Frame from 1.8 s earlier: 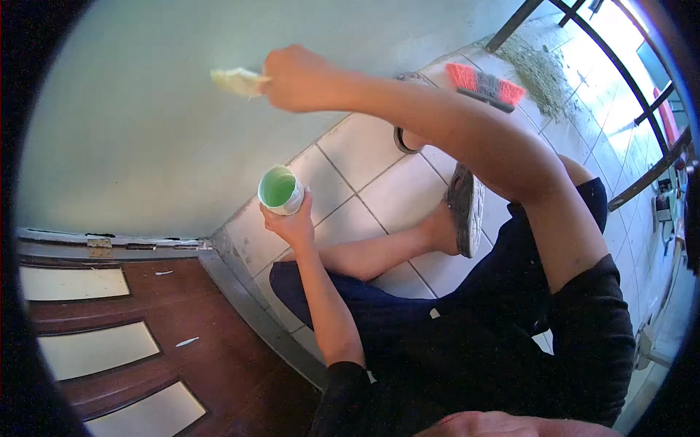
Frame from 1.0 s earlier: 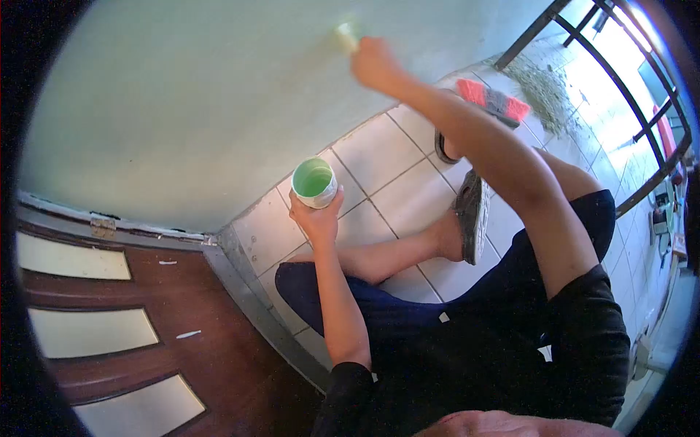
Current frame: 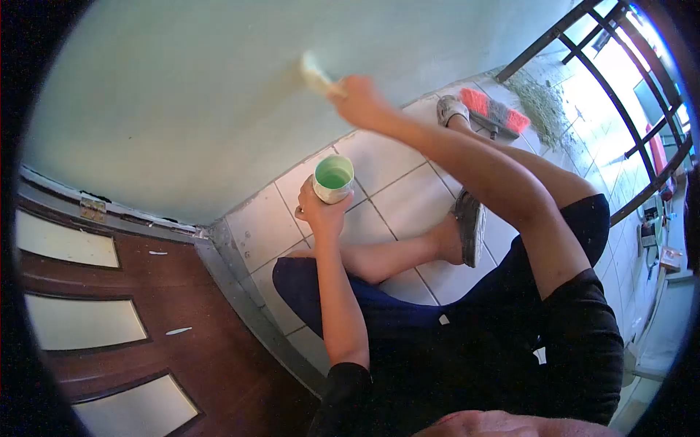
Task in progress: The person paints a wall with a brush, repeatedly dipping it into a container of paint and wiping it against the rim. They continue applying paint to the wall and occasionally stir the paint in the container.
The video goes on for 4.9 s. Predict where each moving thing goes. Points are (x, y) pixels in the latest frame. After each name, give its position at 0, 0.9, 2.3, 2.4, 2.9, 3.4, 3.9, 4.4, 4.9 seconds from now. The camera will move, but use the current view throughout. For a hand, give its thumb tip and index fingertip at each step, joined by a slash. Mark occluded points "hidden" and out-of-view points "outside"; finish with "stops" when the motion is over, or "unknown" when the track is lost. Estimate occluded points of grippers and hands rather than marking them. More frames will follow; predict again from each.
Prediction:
paintbrush: (322, 81) (333, 37) outside outside outside (373, 16) (393, 131) (387, 127) (389, 136)
plastic paint container: (334, 179) (337, 179) (336, 180) (335, 180) (334, 181) (342, 181) (347, 184) (350, 182) (356, 181)
left hand: (352, 195)/(318, 175) (357, 194)/(322, 173) (356, 193)/(320, 174) (356, 192)/(321, 173) (356, 193)/(321, 174) (361, 195)/(327, 175) (365, 198)/(332, 175) (369, 199)/(332, 174) (372, 201)/(339, 173)
right hand: (337, 88)/(346, 90) (348, 50)/(356, 50) outside outside outside (392, 30)/(402, 33) (407, 132)/(418, 134) (408, 130)/(423, 138) (412, 138)/(424, 143)

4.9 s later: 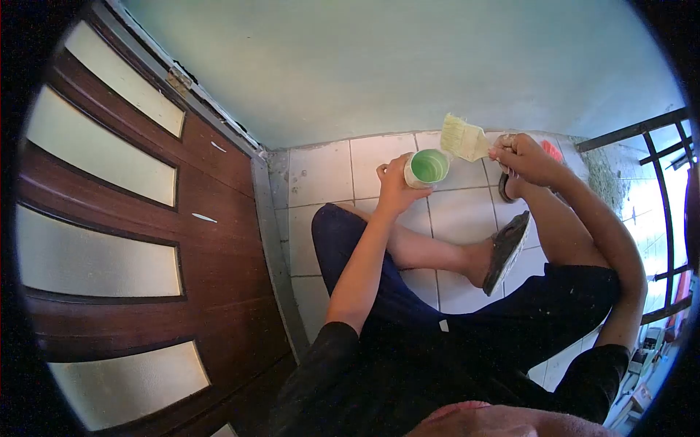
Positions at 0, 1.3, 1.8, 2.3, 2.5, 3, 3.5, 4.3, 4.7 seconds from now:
paintbrush: (474, 143) (470, 146) (470, 157) (471, 158) (464, 170) (475, 189) (511, 199) (580, 186) (571, 183)
plastic paint container: (427, 169) (426, 170) (428, 175) (422, 171) (428, 174) (447, 191) (467, 200) (536, 180) (542, 180)
left hand: (432, 192)/(416, 156) (435, 189)/(422, 154) (432, 184)/(422, 153) (427, 179)/(416, 149) (433, 192)/(423, 154) (448, 209)/(446, 170) (487, 222)/(475, 184) (545, 204)/(540, 164) (554, 201)/(546, 164)
right hand: (491, 153)/(499, 162) (489, 156)/(502, 168) (493, 167)/(498, 167) (496, 170)/(498, 159) (493, 178)/(500, 170) (498, 192)/(499, 191) (515, 208)/(512, 193) (581, 190)/(581, 181) (580, 187)/(581, 180)

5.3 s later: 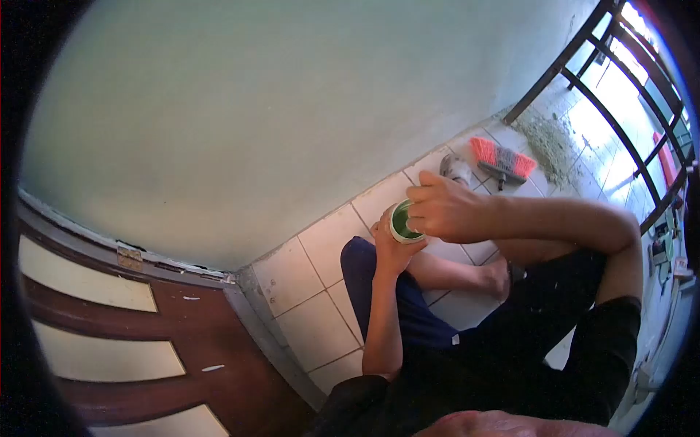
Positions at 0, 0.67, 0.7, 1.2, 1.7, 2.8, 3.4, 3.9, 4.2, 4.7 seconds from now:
paintbrush: (411, 224) (474, 199) (477, 198) (515, 182) (469, 177) (432, 165) (444, 172) (449, 158) (450, 153) (450, 150)
plastic paint container: (407, 223) (424, 228) (430, 228) (489, 187) (459, 184) (431, 176) (442, 182) (444, 180) (444, 172) (442, 171)
left hand: (429, 238)/(405, 209) (449, 239)/(430, 213) (453, 238)/(436, 213) (503, 204)/(492, 175) (467, 198)/(456, 167) (448, 186)/(427, 161) (453, 195)/(435, 163) (457, 194)/(439, 166) (460, 185)/(443, 163) (458, 183)/(441, 164)
right hand: (430, 229)/(431, 225) (451, 232)/(451, 227) (458, 229)/(459, 225) (524, 187)/(524, 180) (483, 178)/(483, 173) (445, 164)/(444, 160) (461, 171)/(457, 167) (461, 159)/(458, 155) (461, 154)/(460, 149) (467, 160)/(463, 152)

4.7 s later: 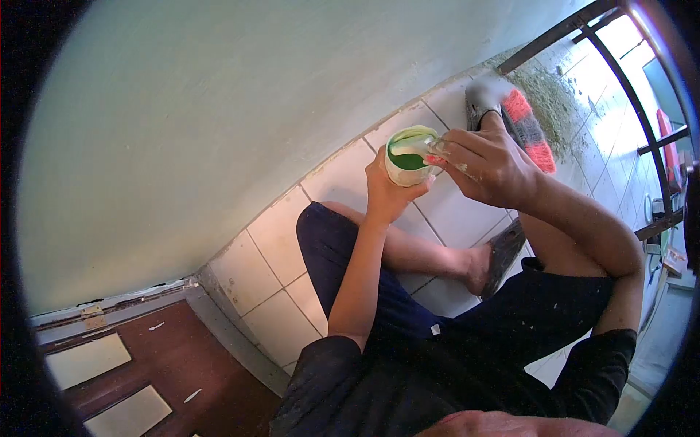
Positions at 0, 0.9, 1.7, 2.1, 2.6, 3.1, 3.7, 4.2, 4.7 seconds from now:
paintbrush: (421, 147) (410, 158) (416, 153) (420, 139) (444, 129) (457, 127) (468, 123) (431, 79) outside
plastic paint container: (411, 158) (405, 156) (406, 158) (405, 160) (414, 172) (423, 171) (428, 172) (405, 160) (435, 94)
left hand: (434, 178)/(411, 146) (425, 181)/(403, 145) (422, 183)/(396, 145) (418, 186)/(389, 146) (432, 195)/(407, 153) (446, 196)/(418, 154) (452, 198)/(421, 156) (436, 199)/(391, 145) (491, 141)/(387, 67)
right hand: (449, 164)/(443, 155) (441, 192)/(436, 178) (438, 170)/(441, 160) (445, 146)/(454, 124) (472, 82)/(471, 86) (468, 98)/(474, 113) (474, 113)/(482, 127) (455, 51)/(441, 73) outside

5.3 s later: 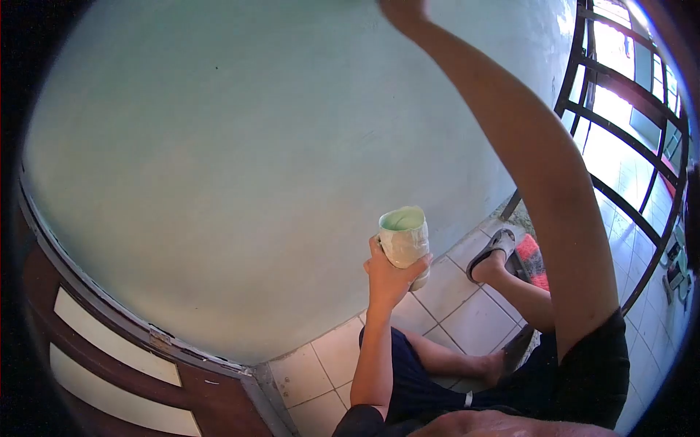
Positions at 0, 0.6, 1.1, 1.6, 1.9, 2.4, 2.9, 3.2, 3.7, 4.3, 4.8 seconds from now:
paintbrush: hidden hidden hidden hidden hidden (282, 7) (456, 11) (356, 19) (381, 15) (322, 2) (403, 24)
plastic paint container: (406, 244) (413, 245) hidden hidden hidden (418, 257) (418, 259) (416, 261) (417, 258) (411, 265) (416, 266)

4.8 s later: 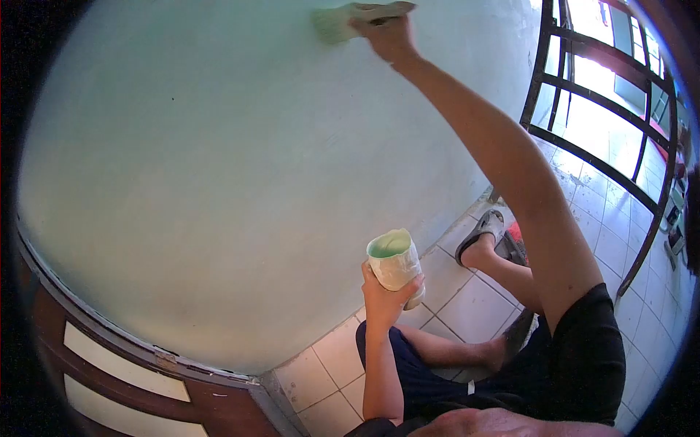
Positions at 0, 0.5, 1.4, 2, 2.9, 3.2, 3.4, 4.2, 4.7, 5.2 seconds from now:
paintbrush: (353, 19) (321, 51) (413, 29) (344, 65) (331, 77) (446, 40) (350, 72) (401, 60) (336, 115) (449, 186)
plastic paint container: (395, 264) (395, 268) (395, 270) (398, 263) (395, 263) (399, 265) (404, 265) (401, 273) (407, 274) (440, 276)
left hand: (420, 275)/(382, 257) (419, 277)/(384, 260) (419, 280)/(383, 263) (423, 273)/(390, 255) (420, 276)/(390, 254) (424, 277)/(395, 255) (428, 278)/(400, 257) (424, 286)/(395, 264) (430, 287)/(403, 264) (458, 291)/(440, 267)
right hand: (345, 23)/(352, 12) (313, 59)/(320, 51) (402, 29)/(408, 28) (345, 69)/(342, 59) (328, 81)/(328, 73) (434, 40)/(439, 36) (354, 80)/(352, 75) (394, 62)/(401, 59) (336, 122)/(332, 114) (444, 191)/(436, 174)

